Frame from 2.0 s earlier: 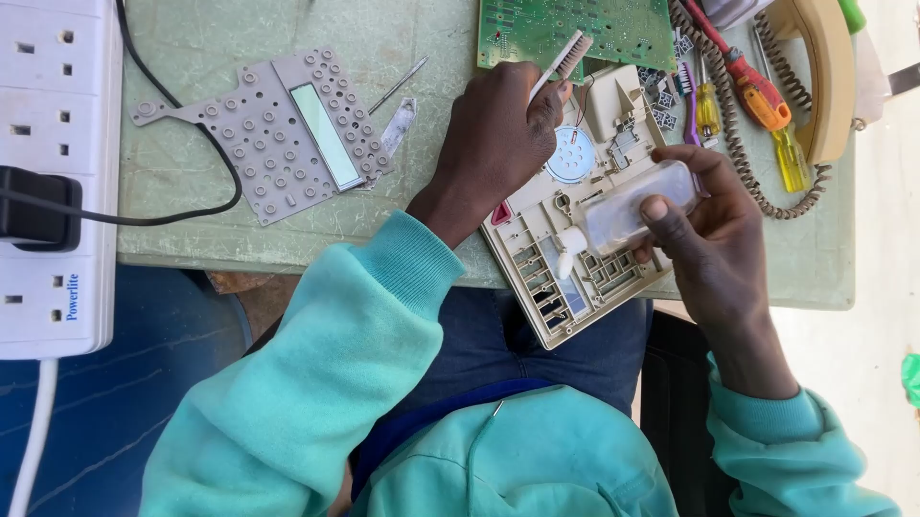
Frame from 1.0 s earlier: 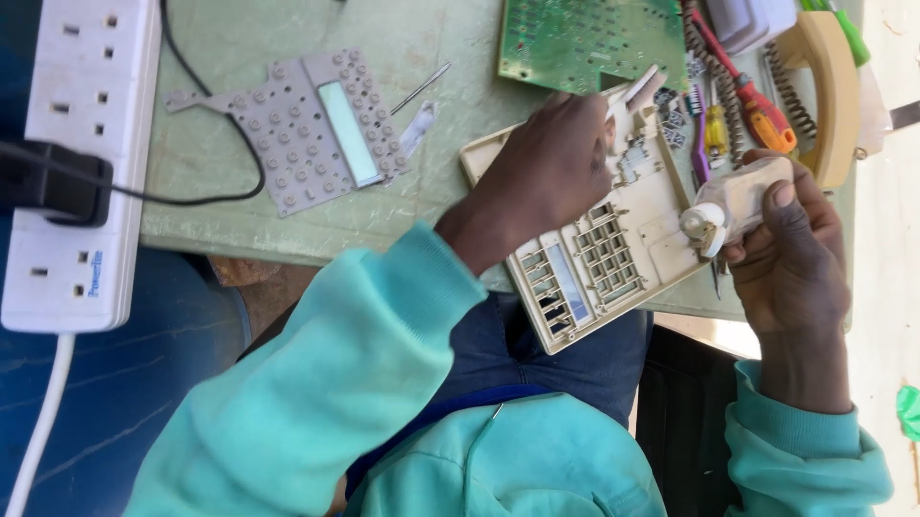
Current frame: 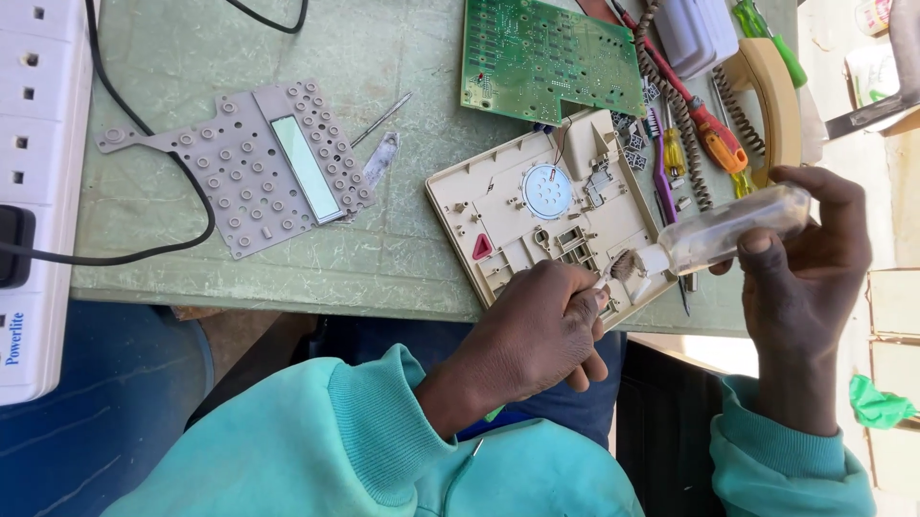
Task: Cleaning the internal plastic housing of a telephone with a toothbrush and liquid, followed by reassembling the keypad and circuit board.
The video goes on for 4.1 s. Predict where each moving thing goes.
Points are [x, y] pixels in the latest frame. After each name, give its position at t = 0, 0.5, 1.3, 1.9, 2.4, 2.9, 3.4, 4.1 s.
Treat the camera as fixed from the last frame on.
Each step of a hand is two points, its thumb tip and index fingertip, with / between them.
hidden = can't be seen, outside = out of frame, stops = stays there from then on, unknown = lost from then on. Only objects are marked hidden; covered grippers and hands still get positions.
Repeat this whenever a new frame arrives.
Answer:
white and green toothbrush: [563, 330] [565, 334] [558, 330] [559, 335] [556, 340] [540, 324] [531, 320] [538, 312]
small clear flip-cap bottle: [730, 230] [725, 253] [737, 230] [736, 225] [807, 197] outside outside outside
left hand: [602, 295]/[593, 338] [599, 299]/[592, 340] [600, 291]/[588, 337] [603, 290]/[585, 338] [614, 284]/[627, 324] [596, 273]/[614, 295] [579, 264]/[599, 282] [582, 267]/[602, 284]
right hand: [750, 239]/[781, 175] [729, 272]/[802, 214] [760, 242]/[788, 182] [759, 235]/[789, 181] [831, 225]/[782, 168] [906, 53]/outside outside outside

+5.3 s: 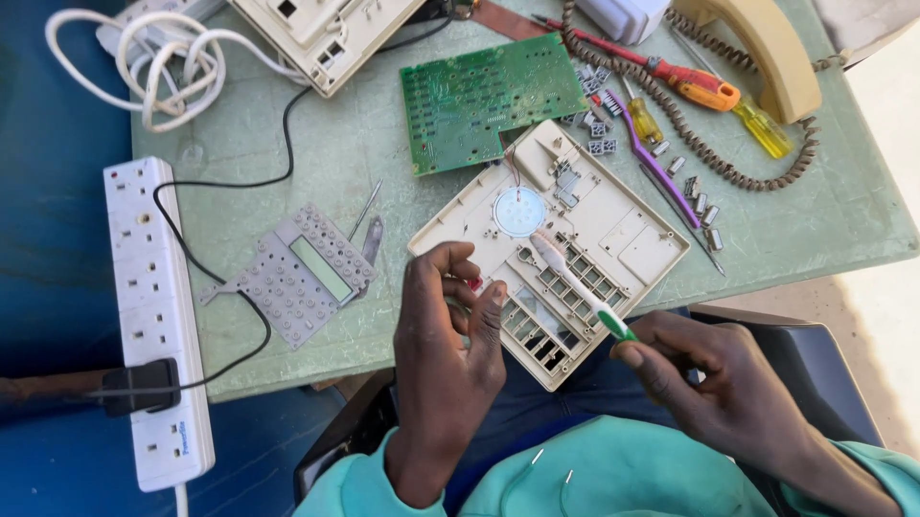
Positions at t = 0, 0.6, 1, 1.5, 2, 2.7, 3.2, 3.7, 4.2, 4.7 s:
white and green toothbrush: [592, 302] [588, 340] [604, 331] [647, 306] [576, 391] [598, 335] [605, 281] [576, 304] [565, 310] [578, 321]
left hand: [496, 288]/[472, 255] [542, 309]/[508, 264] [504, 293]/[477, 256] [482, 336]/[496, 248] [494, 324]/[488, 241] [465, 301]/[451, 257] [489, 326]/[446, 256] [475, 333]/[449, 239] [465, 319]/[466, 228] [465, 317]/[467, 228]
right hand: [624, 351]/[647, 383] [624, 380]/[625, 396] [657, 369]/[648, 388] [683, 341]/[639, 361] [609, 396]/[594, 452] [624, 353]/[616, 332] [659, 292]/[611, 259] [624, 324]/[581, 287] [611, 313]/[569, 292] [621, 344]/[582, 306]

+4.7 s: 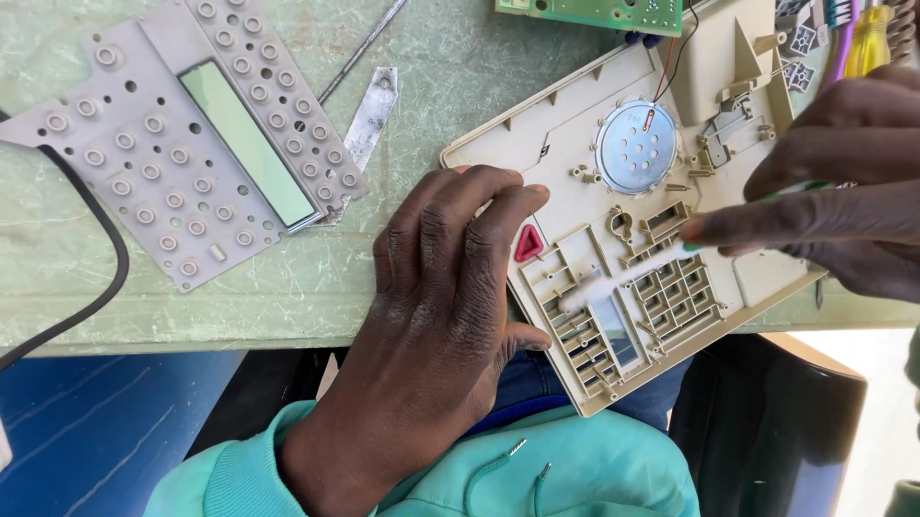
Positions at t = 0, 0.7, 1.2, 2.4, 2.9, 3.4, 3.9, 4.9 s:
white and green toothbrush: [676, 250] [666, 270] [693, 257] [691, 275] [675, 294] [641, 356] [651, 344] [745, 351]
left hand: [551, 327]/[534, 198] [562, 340]/[535, 199] [556, 333]/[533, 195] [538, 301]/[545, 201] [540, 304]/[541, 190] [549, 313]/[486, 260] [559, 307]/[509, 255] [589, 324]/[502, 258]
right hand: [742, 264]/[691, 234] [721, 281]/[687, 259] [744, 258]/[714, 252] [746, 277]/[716, 261] [740, 309]/[695, 282] [704, 386]/[651, 342] [724, 371]/[660, 334] [860, 418]/[791, 355]

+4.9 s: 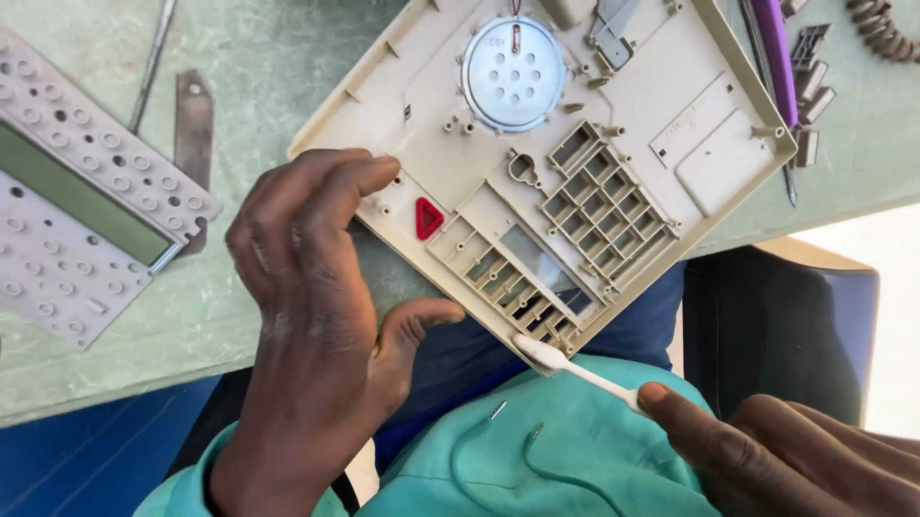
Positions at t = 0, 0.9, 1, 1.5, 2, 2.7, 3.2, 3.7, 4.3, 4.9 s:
white and green toothbrush: [637, 399] [660, 407] [669, 396] [721, 394] [743, 276] [769, 172] [761, 186] [700, 241] [773, 208] [762, 221]
left hand: [474, 297]/[388, 172] [485, 297]/[390, 190] [484, 297]/[390, 190] [489, 302]/[393, 188] [501, 322]/[376, 192] [511, 319]/[365, 180] [509, 319]/[382, 182] [503, 325]/[380, 190] [508, 321]/[387, 188] [506, 338]/[382, 191]
right hand: [720, 499]/[677, 415] [706, 486]/[659, 389] [736, 452]/[675, 373] [822, 446]/[780, 359] [805, 281]/[765, 270] [767, 158]/[772, 159] [795, 148]/[758, 175] [743, 222]/[710, 207] [824, 200]/[769, 191] [807, 205]/[778, 191]

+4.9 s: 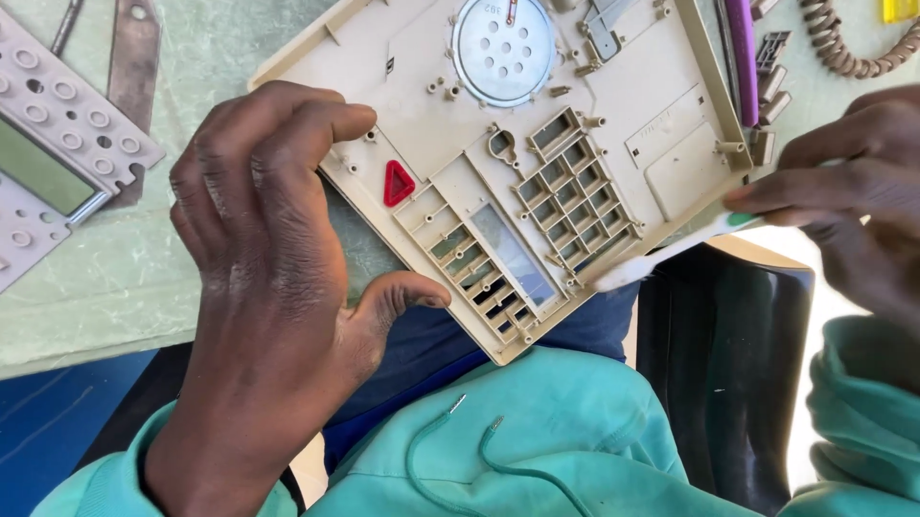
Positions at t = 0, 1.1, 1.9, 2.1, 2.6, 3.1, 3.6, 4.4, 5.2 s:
white and green toothbrush: [723, 223] [689, 234] [711, 254] [701, 261] [696, 254] [757, 213] [743, 206] [766, 86] [763, 163]
left hand: [478, 305]/[364, 132] [485, 286]/[386, 127] [506, 297]/[380, 128] [502, 292]/[378, 128] [504, 306]/[378, 126] [498, 301]/[376, 128] [497, 311]/[378, 146] [485, 306]/[349, 144] [483, 311]/[336, 136]
right hand: [765, 211]/[741, 195] [743, 212]/[711, 203] [738, 265]/[731, 224] [738, 279]/[733, 241] [716, 246]/[717, 213] [747, 232]/[707, 234] [801, 185]/[789, 178] [784, 98]/[782, 76] [805, 165]/[816, 149]

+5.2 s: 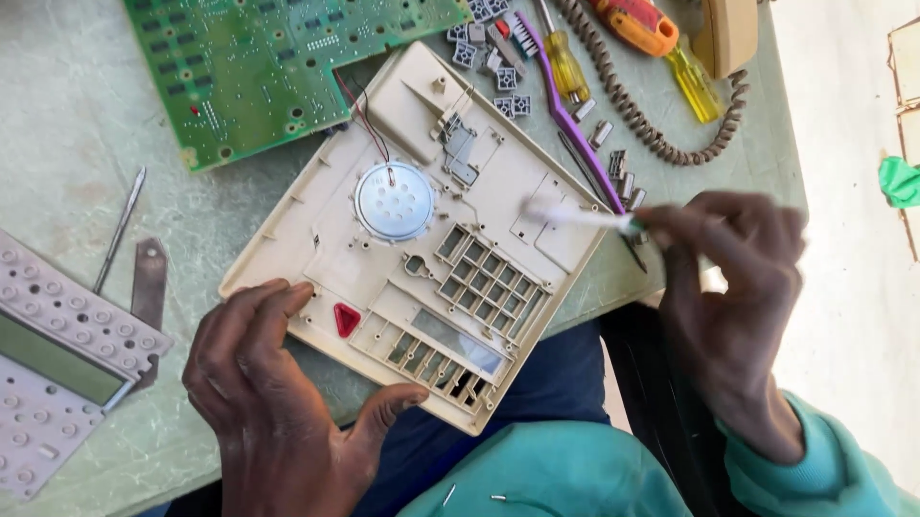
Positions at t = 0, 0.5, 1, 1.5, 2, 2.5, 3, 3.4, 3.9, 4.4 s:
white and green toothbrush: [624, 223] [614, 234] [589, 211] [553, 173] [575, 194] [595, 233] [620, 257] [677, 224] [747, 320] [703, 351]
left hand: [424, 393]/[290, 292] [430, 382]/[300, 293] [548, 378]/[517, 272] [545, 384]/[515, 274] [539, 389]/[508, 276] [539, 382]/[515, 277] [541, 380]/[520, 276] [543, 382]/[521, 275] [501, 325]/[505, 303] [496, 329]/[503, 295]
right hand: [653, 218]/[653, 206] [634, 274]/[633, 235] [603, 249]/[601, 211] [586, 215]/[575, 172] [615, 235]/[603, 195] [619, 275]/[611, 240] [632, 311]/[627, 285] [710, 254]/[698, 217] [785, 334]/[755, 316] [728, 379]/[707, 327]

